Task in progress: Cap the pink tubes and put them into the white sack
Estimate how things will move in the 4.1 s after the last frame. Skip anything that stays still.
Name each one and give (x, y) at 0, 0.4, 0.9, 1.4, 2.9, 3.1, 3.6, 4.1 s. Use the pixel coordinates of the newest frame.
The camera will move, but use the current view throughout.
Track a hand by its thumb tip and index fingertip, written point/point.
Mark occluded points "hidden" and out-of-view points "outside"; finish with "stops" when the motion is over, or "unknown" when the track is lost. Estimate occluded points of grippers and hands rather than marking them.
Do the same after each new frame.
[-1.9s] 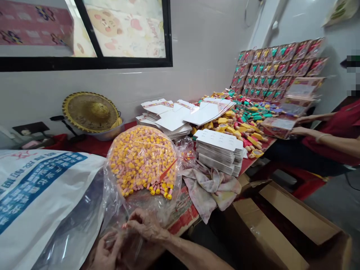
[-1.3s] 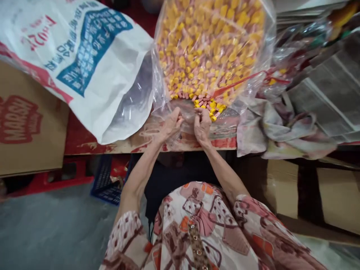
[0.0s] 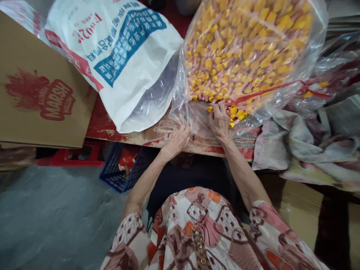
pink tube with yellow base: hidden (183, 132) (186, 139) (185, 137) hidden hidden hidden hidden
pink tube with yellow base: (211, 110) (208, 114) (191, 128) (189, 128) (179, 140) (180, 145) (177, 141) (177, 144)
pink tube with yellow base: hidden hidden hidden (207, 109) (188, 117) (189, 118) (187, 117) (191, 115)
left hand: (187, 138)/(188, 136) (185, 120)/(181, 121) (189, 128)/(188, 126) (187, 125)/(188, 125) (180, 140)/(181, 141) (179, 145)/(181, 146) (177, 141)/(179, 141) (178, 145)/(178, 145)
right hand: (212, 111)/(208, 105) (204, 105)/(204, 103) (198, 115)/(193, 114) (206, 111)/(203, 108) (187, 117)/(189, 121) (187, 117)/(188, 120) (186, 116)/(187, 119) (190, 116)/(190, 117)

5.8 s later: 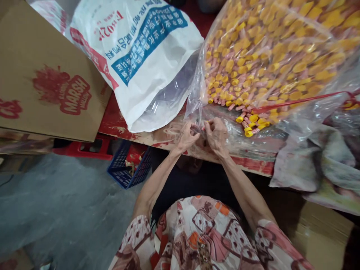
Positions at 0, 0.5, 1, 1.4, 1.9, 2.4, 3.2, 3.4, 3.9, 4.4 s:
pink tube with yellow base: (210, 123) (197, 127) hidden hidden hidden hidden hidden hidden hidden hidden
pink tube with yellow base: hidden hidden hidden (219, 100) (206, 116) (211, 112) hidden hidden hidden hidden
pink tube with yellow base: hidden hidden hidden hidden hidden hidden (222, 110) (217, 114) (192, 134) (192, 139)
pink tube with yellow base: hidden hidden hidden hidden hidden hidden hidden hidden (216, 114) (203, 118)
left hand: (197, 133)/(196, 128) (194, 131)/(193, 127) (204, 127)/(204, 125) (193, 130)/(190, 131) (186, 136)/(187, 138) (171, 109)/(173, 106) (192, 127)/(191, 129) (192, 127)/(191, 129) (195, 132)/(193, 133) (195, 136)/(192, 137)
right hand: (207, 118)/(208, 126) (201, 124)/(200, 130) (226, 110)/(221, 106) (218, 100)/(215, 98) (203, 119)/(201, 113) (207, 114)/(208, 117) (218, 113)/(215, 109) (216, 113)/(215, 110) (213, 116)/(211, 113) (201, 116)/(200, 119)

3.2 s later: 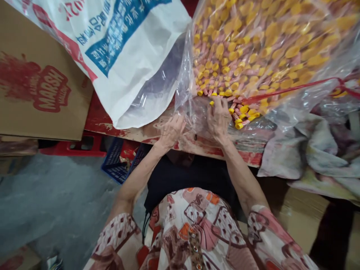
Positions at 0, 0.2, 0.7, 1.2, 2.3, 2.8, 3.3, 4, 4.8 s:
pink tube with yellow base: (212, 103) (208, 108) (183, 130) (183, 135) hidden hidden hidden hidden hidden
pink tube with yellow base: hidden hidden (207, 108) (194, 113) (188, 114) (176, 124) hidden hidden hidden
pink tube with yellow base: hidden hidden hidden hidden hidden hidden hidden (201, 104) (193, 112)
left hand: (182, 123)/(182, 125) (183, 123)/(182, 125) (186, 128)/(184, 129) (186, 131)/(183, 133) (161, 94)/(159, 89) (171, 121)/(169, 115) (180, 125)/(182, 124) (178, 131)/(179, 131) (149, 104)/(148, 101)
right hand: (209, 107)/(206, 103) (207, 107)/(206, 104) (204, 111)/(202, 107) (192, 111)/(191, 114) (187, 115)/(186, 117) (177, 126)/(181, 123) (202, 98)/(200, 91) (196, 105)/(197, 104) (192, 113)/(193, 116)

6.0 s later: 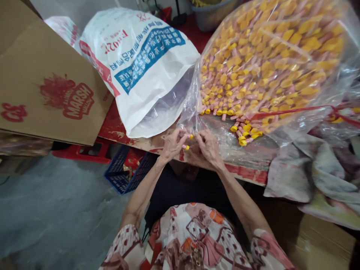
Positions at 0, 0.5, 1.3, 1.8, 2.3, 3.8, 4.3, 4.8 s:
pink tube with yellow base: (186, 147) (187, 148) (187, 151) (185, 150) (200, 161) hidden hidden hidden
pink tube with yellow base: (190, 137) hidden hidden hidden (207, 159) hidden hidden hidden
pink tube with yellow base: hidden hidden hidden hidden (209, 126) (205, 126) (204, 125) (189, 132)
left hand: (188, 135)/(186, 134) (187, 137)/(188, 136) (183, 140)/(185, 137) (182, 141)/(188, 139) (202, 148)/(203, 141) (174, 148)/(177, 148) (163, 100)/(162, 101) (182, 132)/(181, 132)
right hand: (197, 131)/(196, 139) (206, 133)/(204, 137) (207, 114)/(205, 111) (205, 127)/(206, 128) (208, 125)/(207, 124) (204, 126)/(202, 128) (203, 127)/(199, 124) (188, 134)/(192, 135)

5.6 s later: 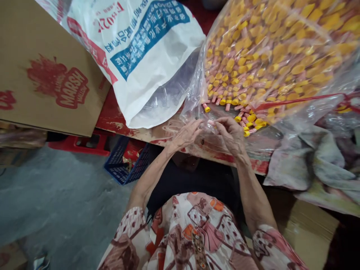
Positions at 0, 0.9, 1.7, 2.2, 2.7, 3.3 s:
pink tube with yellow base: hidden (206, 109) (204, 113) (205, 109) (203, 116) (172, 136)
left hand: (201, 130)/(205, 123) (198, 133)/(197, 133) (182, 135)/(184, 134) (174, 102)/(171, 103) unknown
right hand: (213, 122)/(213, 125) (203, 109)/(199, 108) (204, 114)/(201, 112) (205, 113)/(202, 109) (202, 116)/(199, 117) (192, 121)/(195, 122)

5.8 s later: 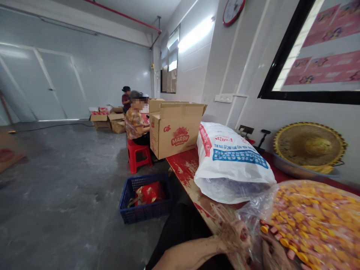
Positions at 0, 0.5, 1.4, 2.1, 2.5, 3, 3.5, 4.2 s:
pink tube with yellow base: hidden hidden hidden (241, 223) (245, 234) (235, 237) (233, 257) hidden
pink tube with yellow base: hidden hidden hidden (271, 228) (271, 228) (267, 228) (266, 235) (258, 232)
left hand: (260, 250)/(243, 233) (248, 242)/(241, 234) unknown

